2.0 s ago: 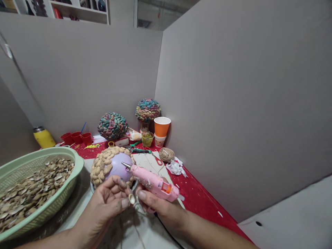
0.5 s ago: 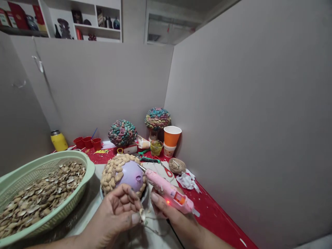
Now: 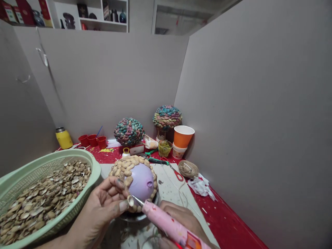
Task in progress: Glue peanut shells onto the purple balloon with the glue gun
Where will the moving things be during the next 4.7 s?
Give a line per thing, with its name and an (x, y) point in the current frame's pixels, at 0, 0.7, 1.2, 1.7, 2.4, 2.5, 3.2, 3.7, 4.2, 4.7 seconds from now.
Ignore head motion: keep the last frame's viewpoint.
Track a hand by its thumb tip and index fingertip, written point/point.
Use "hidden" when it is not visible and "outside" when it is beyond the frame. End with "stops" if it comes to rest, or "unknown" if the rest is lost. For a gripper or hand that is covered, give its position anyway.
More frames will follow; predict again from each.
pink glue gun: (171, 227) (164, 215) (159, 218) (159, 218) (160, 217) (161, 217) stops
peanut shell half: (131, 201) (123, 187) (124, 189) (124, 189) (124, 190) (124, 190) (125, 190) (124, 189) stops
left hand: (128, 200)/(122, 191) (122, 189)/(114, 181) (124, 191)/(115, 183) (124, 192)/(115, 184) (123, 192)/(116, 186) (123, 193)/(116, 186) (123, 191)/(115, 184) (121, 190)/(113, 182) stops
right hand: (159, 243)/(158, 234) (153, 226)/(152, 218) (149, 232)/(154, 223) (149, 225)/(156, 224) (151, 221)/(159, 224) (150, 218)/(159, 223) (148, 221)/(152, 220) (143, 229)/(145, 219) (145, 228)/(151, 222) (151, 219)/(162, 227)

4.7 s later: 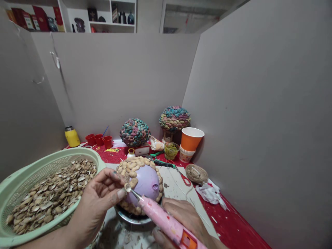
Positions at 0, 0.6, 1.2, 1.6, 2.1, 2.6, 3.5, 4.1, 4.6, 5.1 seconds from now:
pink glue gun: (169, 223) (169, 224) (167, 225) (167, 225) (182, 208) (178, 190) (174, 204) stops
peanut shell half: (128, 187) (129, 188) (129, 188) (128, 188) (123, 184) (120, 179) (129, 181) stops
left hand: (126, 189)/(117, 181) (127, 188)/(120, 182) (127, 190)/(119, 182) (126, 189)/(118, 183) (120, 185)/(112, 177) (117, 182)/(108, 176) (126, 183)/(128, 185) (129, 183)/(132, 187) stops
right hand: (156, 223)/(168, 233) (154, 225)/(165, 233) (155, 226)/(167, 234) (155, 223)/(170, 234) (165, 204)/(168, 210) (181, 198)/(183, 194) (142, 157)/(136, 154) (142, 160)/(136, 161) stops

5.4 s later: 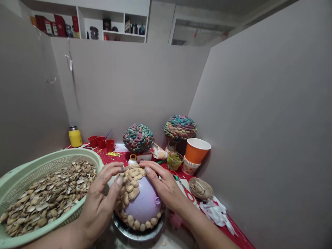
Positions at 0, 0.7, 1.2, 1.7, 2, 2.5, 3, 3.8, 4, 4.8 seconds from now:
purple balloon covered with shells: (139, 198) (133, 201) (132, 201) (132, 201) (132, 201) (132, 201) (136, 199) stops
left hand: (120, 178)/(126, 173) (128, 182)/(134, 170) (129, 185)/(135, 173) (129, 185)/(136, 172) (130, 185)/(136, 173) (126, 183)/(134, 171) (129, 189)/(132, 171) (131, 190)/(133, 170) (130, 190)/(133, 170) (128, 187)/(133, 171)
right hand: (146, 168)/(139, 168) (133, 188)/(128, 192) (128, 192)/(129, 196) (126, 193)/(129, 198) (127, 192)/(130, 200) (130, 192)/(129, 199) (146, 177)/(141, 167) (143, 183)/(138, 169) (143, 183)/(138, 169) (138, 193)/(137, 169)

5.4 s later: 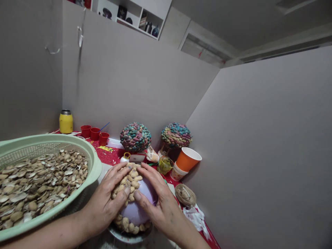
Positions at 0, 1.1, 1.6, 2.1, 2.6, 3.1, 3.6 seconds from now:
pink glue gun: (165, 222) (165, 222) (165, 222) (165, 222) (168, 215) (249, 216) (185, 190)
left hand: (126, 186)/(133, 169) (126, 186)/(132, 170) (119, 173)/(125, 163) (115, 192)/(117, 160) (116, 175)/(116, 160) (115, 174)/(115, 162) (114, 174)/(116, 163)
right hand: (137, 194)/(136, 170) (136, 188)/(136, 170) (153, 179)/(149, 164) (175, 224)/(173, 214) (174, 226)/(167, 217) (230, 219)/(215, 199) (169, 187)/(163, 183)

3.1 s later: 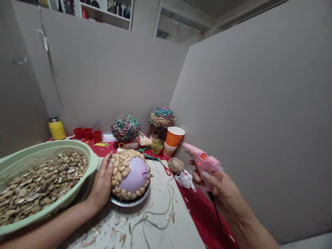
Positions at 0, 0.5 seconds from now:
pink glue gun: (203, 163) (165, 160)
right hand: (197, 171)/(191, 161) (155, 162)/(153, 161)

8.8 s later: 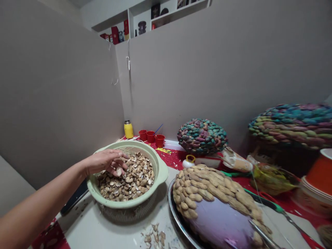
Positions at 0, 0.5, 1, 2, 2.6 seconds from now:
peanut shell half: (119, 172) (139, 183) outside outside outside
left hand: (125, 153)/(129, 159) (143, 180)/(144, 169) outside outside outside

